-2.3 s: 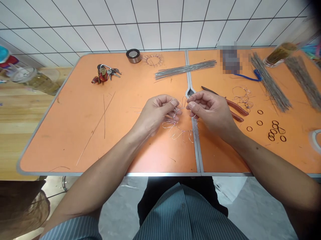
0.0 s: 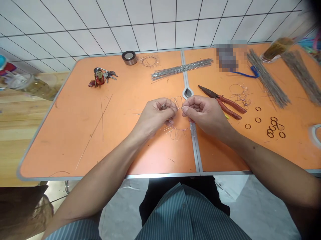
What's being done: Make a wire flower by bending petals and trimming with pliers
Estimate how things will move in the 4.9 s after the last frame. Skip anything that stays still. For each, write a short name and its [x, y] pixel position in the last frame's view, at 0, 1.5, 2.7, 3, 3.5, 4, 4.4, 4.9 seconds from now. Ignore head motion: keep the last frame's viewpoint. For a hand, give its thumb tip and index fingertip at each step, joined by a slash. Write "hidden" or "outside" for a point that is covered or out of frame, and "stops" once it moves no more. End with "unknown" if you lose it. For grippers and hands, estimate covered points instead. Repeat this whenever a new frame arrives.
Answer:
left hand: [178, 113]/[176, 113] [183, 111]/[179, 114] [180, 114]/[177, 116] [181, 115]/[179, 117] [180, 113]/[177, 115] [181, 110]/[180, 108] [179, 106]/[178, 111] [180, 114]/[178, 113]

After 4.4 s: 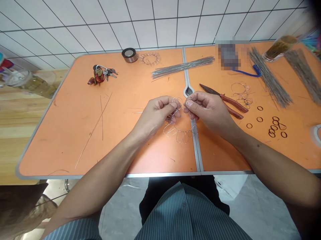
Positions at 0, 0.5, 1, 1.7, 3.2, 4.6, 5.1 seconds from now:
left hand: [180, 105]/[180, 110] [181, 113]/[180, 112] [180, 114]/[179, 113] [180, 112]/[179, 112] [181, 111]/[178, 113] [178, 105]/[177, 106] [181, 109]/[181, 106]
right hand: [184, 103]/[187, 108] [186, 109]/[187, 108] [185, 112]/[187, 110] [185, 110]/[187, 108] [182, 111]/[183, 110] [186, 103]/[188, 106] [183, 106]/[185, 110]

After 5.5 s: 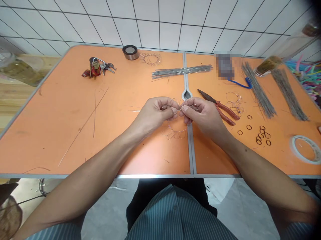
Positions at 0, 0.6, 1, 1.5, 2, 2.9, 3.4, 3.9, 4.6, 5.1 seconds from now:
looped wire flower: [178, 121] [177, 123] [177, 123] [176, 125] [177, 125] [176, 125] [175, 129] [178, 121] [178, 116] [176, 120]
left hand: [178, 112]/[179, 110] [177, 115]/[180, 112] [177, 112]/[178, 109] [178, 112]/[178, 111] [180, 114]/[179, 114] [178, 103]/[175, 110] [178, 106]/[175, 111] [182, 109]/[177, 113] [180, 108]/[174, 108] [184, 110]/[175, 114]
right hand: [181, 108]/[182, 109] [185, 112]/[185, 115] [180, 107]/[183, 113] [179, 102]/[184, 112] [178, 105]/[184, 114] [180, 115]/[182, 115] [179, 118]/[181, 120] [181, 111]/[184, 111] [182, 109]/[185, 107] [181, 112]/[184, 113]

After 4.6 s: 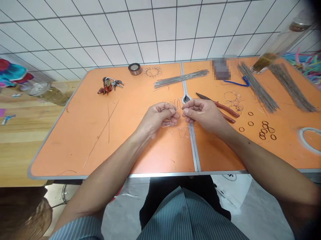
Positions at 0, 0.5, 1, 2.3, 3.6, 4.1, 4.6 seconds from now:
looped wire flower: [179, 119] [177, 122] [173, 114] [174, 141] stops
short thin wire piece: hidden hidden hidden [136, 122] [158, 110] [166, 110] [171, 112]
left hand: [179, 111]/[174, 112] [182, 113]/[176, 117] [174, 103]/[168, 107] [122, 84]/[120, 86] [158, 109]/[162, 110] [164, 110]/[167, 113] [165, 112]/[167, 113]
right hand: [181, 112]/[184, 110] [180, 114]/[183, 115] [187, 97]/[187, 106] [159, 115]/[160, 118] [175, 101]/[170, 101] [180, 105]/[174, 107] [184, 108]/[180, 114]

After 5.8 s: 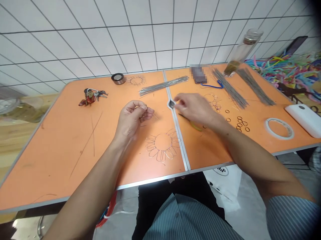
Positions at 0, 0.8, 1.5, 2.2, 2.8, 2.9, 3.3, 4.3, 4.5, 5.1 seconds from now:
short thin wire piece: [151, 111] [151, 107] [146, 101] [143, 101] [143, 101] [143, 101] [143, 100] [144, 101] stops
left hand: [149, 108]/[145, 108] [151, 108]/[151, 108] [146, 104]/[147, 104] [144, 104]/[144, 103] [144, 104]/[144, 104] [144, 104]/[144, 104] [143, 104]/[144, 103] [144, 105]/[145, 104] stops

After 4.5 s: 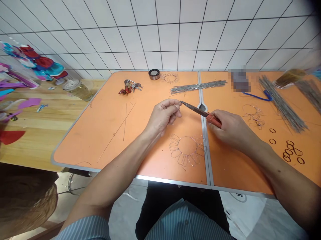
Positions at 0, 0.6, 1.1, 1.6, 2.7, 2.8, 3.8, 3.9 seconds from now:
red-handled pliers: [207, 116] [205, 115] [201, 123] [202, 124] [202, 124] stops
right hand: [207, 119]/[212, 125] [209, 116]/[211, 116] [199, 129]/[201, 139] [200, 129]/[199, 139] [200, 129]/[197, 136] [200, 129]/[197, 136] [202, 127]/[201, 131] [202, 127]/[201, 131]

